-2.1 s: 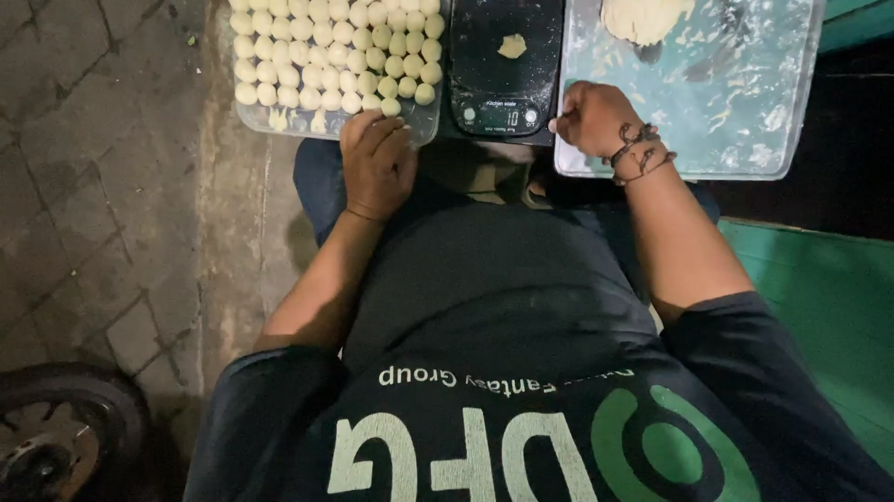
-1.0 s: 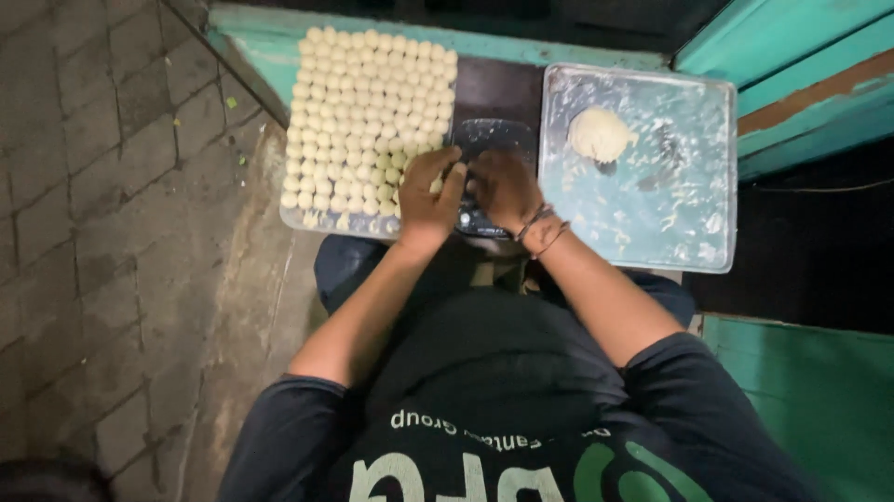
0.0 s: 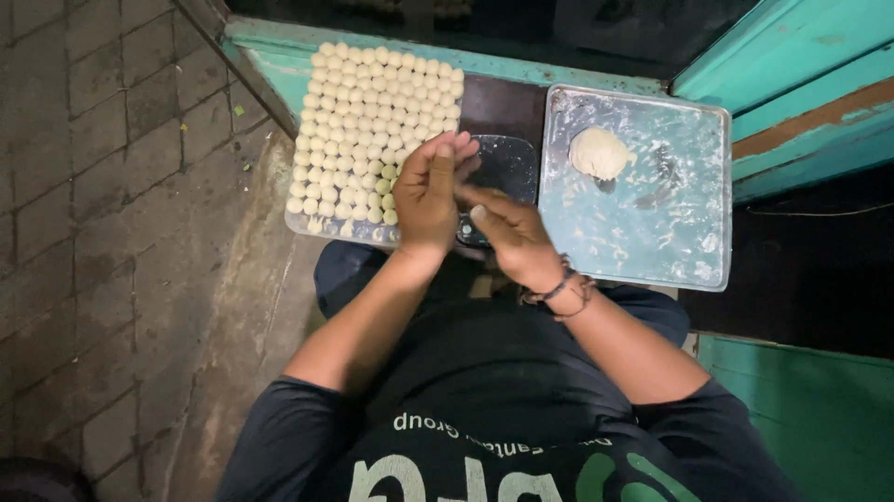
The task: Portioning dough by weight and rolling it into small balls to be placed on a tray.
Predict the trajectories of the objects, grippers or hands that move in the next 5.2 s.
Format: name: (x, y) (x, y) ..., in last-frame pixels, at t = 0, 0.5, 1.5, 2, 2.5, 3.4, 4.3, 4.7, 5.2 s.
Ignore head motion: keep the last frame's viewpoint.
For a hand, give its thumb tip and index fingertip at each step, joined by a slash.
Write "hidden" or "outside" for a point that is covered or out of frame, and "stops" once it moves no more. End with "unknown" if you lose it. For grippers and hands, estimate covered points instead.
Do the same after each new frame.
left hand: (441, 151)/(450, 132) (537, 259)/(531, 156) (545, 231)/(530, 134) (600, 303)/(596, 187) (571, 266)/(563, 171) (589, 308)/(603, 215) (571, 250)/(559, 164) (588, 223)/(555, 169) (567, 250)/(558, 166)
right hand: (473, 208)/(457, 192) (577, 172)/(501, 154) (535, 209)/(485, 177) (593, 171)/(518, 151) (595, 188)/(499, 183) (589, 183)/(503, 166) (590, 175)/(496, 152) (594, 172)/(503, 141) (556, 184)/(503, 165)

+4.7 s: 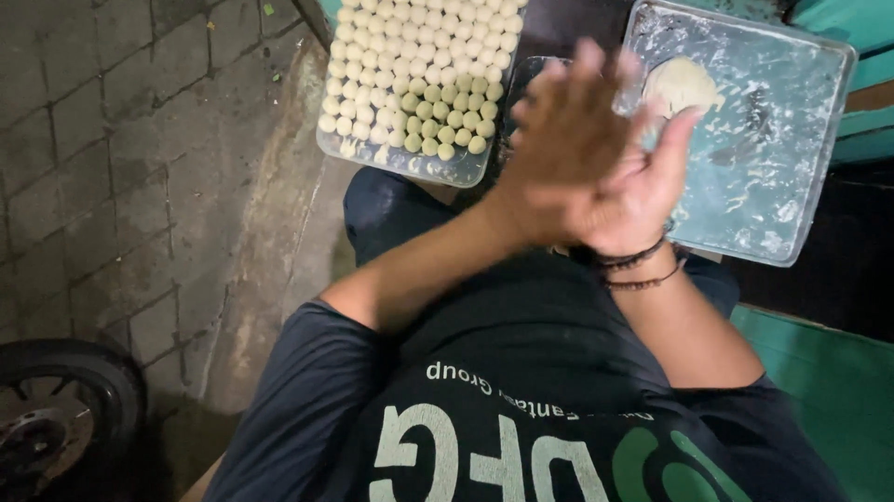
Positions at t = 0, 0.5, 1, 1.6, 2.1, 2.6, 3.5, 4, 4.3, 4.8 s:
small dough portion: hidden hidden hidden hidden hidden hidden (525, 142) (516, 147) (493, 154) (480, 146)
left hand: (669, 177)/(647, 105) (635, 208)/(645, 101) (631, 187)/(625, 78) (621, 191)/(625, 78) (653, 207)/(649, 108) (605, 173)/(595, 64) (532, 157)/(526, 132) (517, 156)/(511, 135) (495, 161)/(489, 144) (471, 161)/(468, 151)
right hand: (692, 113)/(580, 63) (633, 125)/(572, 95) (670, 108)/(587, 82) (641, 114)/(557, 77) (676, 104)/(608, 77) (592, 131)/(561, 93) (541, 130)/(535, 149) (538, 144)/(526, 142) (548, 141)/(538, 137) (547, 144)/(538, 140)

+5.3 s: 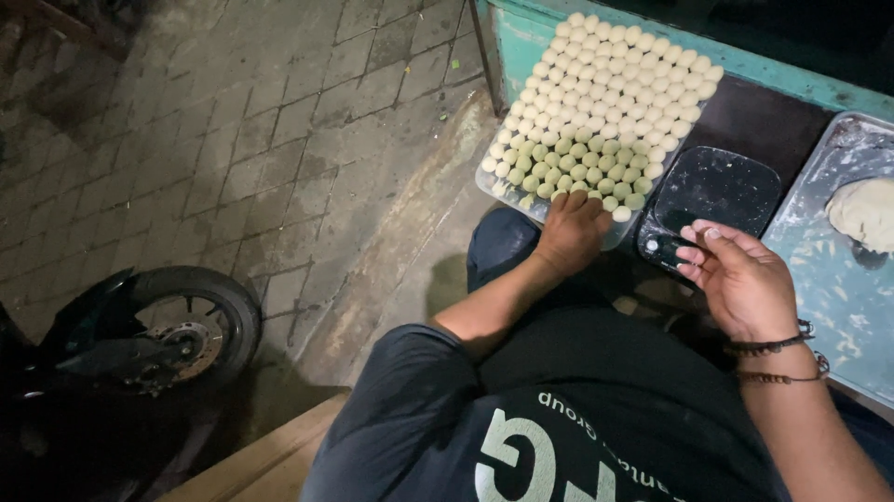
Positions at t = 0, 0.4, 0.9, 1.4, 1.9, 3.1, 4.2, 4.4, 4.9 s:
small dough portion: hidden hidden hidden hidden hidden hidden hidden (837, 246) (788, 278)
left hand: (606, 218)/(603, 219) (600, 221)/(601, 217) (613, 238)/(621, 221) (613, 255)/(602, 254) (589, 260)/(596, 249) stops
right hand: (707, 231)/(697, 225) (740, 245)/(737, 239) (885, 261)/outside (826, 203)/(841, 227) (865, 218)/(870, 216) (860, 214)/(858, 237) (823, 262)/(836, 241) (824, 268)/(849, 230) (789, 275)/(851, 256)

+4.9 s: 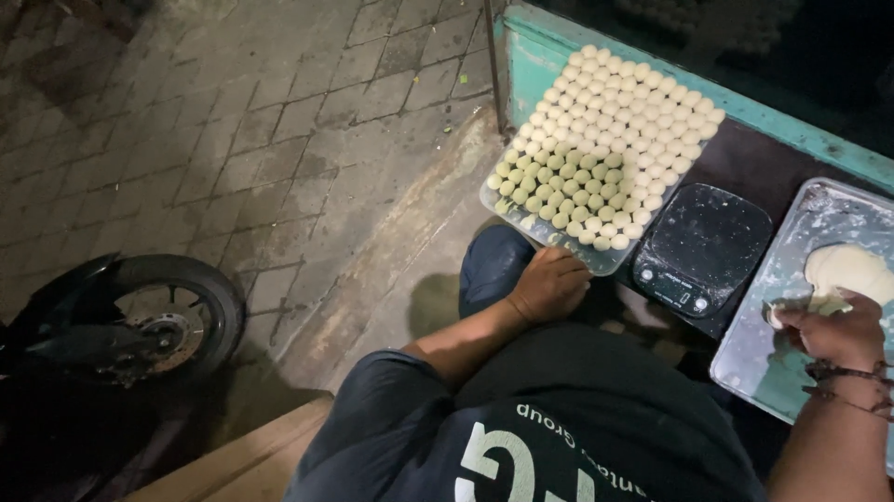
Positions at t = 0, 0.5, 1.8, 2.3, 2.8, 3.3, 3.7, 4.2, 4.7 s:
small dough portion: (775, 317) (703, 233) (699, 240) (704, 243) (709, 245) (699, 239) (699, 241) (716, 240) (714, 243)
right hand: (776, 314)/(835, 300) (704, 235)/(709, 225) (713, 240)/(708, 235) (724, 246)/(710, 230) (721, 242)/(722, 229) (712, 238)/(711, 227) (724, 238)/(717, 224) (733, 240)/(736, 227) (741, 240)/(732, 239)

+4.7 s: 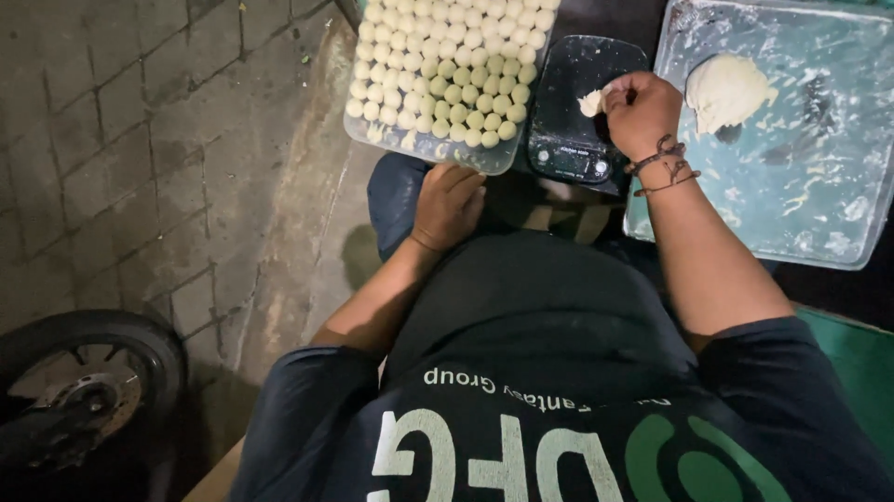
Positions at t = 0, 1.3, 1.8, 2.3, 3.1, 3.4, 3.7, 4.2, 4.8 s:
small dough portion: (592, 103) (601, 85) (593, 95) stops
right hand: (619, 91)/(610, 92) (611, 87)/(604, 78) (599, 94)/(599, 92) (624, 94)/(618, 80) (751, 117)/(749, 107) (731, 126)/(724, 120) (707, 123)/(710, 138) (707, 136)/(704, 139) (619, 90)/(609, 99)

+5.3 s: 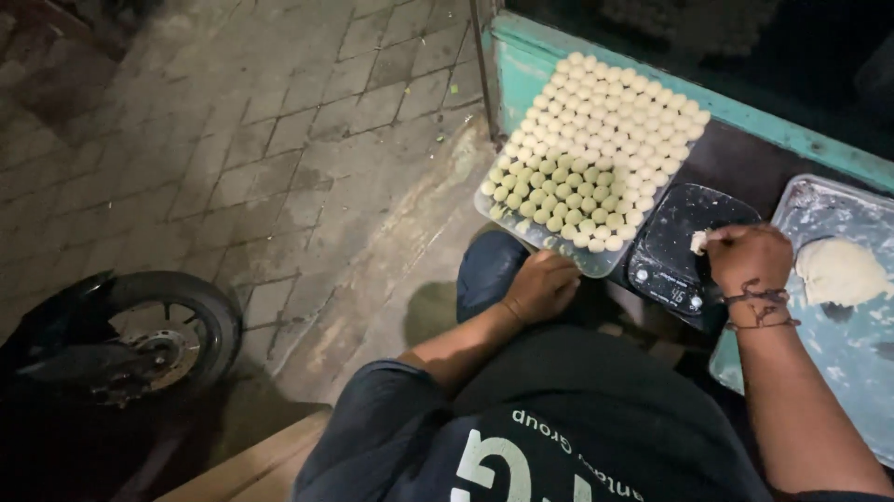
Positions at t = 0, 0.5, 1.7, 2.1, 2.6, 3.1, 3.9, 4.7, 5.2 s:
left hand: (575, 281)/(581, 274) (574, 279)/(582, 269) (574, 280)/(581, 271) (617, 243)/(618, 230) (670, 198)/(683, 201) (697, 212)/(724, 195) (767, 340)/(797, 256) (770, 358)/(821, 259) (757, 318)/(789, 221)
right hand: (713, 236)/(712, 235) (727, 242)/(717, 232) (692, 246)/(697, 250) (685, 244)/(703, 229) (652, 265)/(647, 265) (765, 234)/(756, 208) (847, 257)/(773, 243) (711, 294)/(720, 229) (809, 254)/(715, 204)

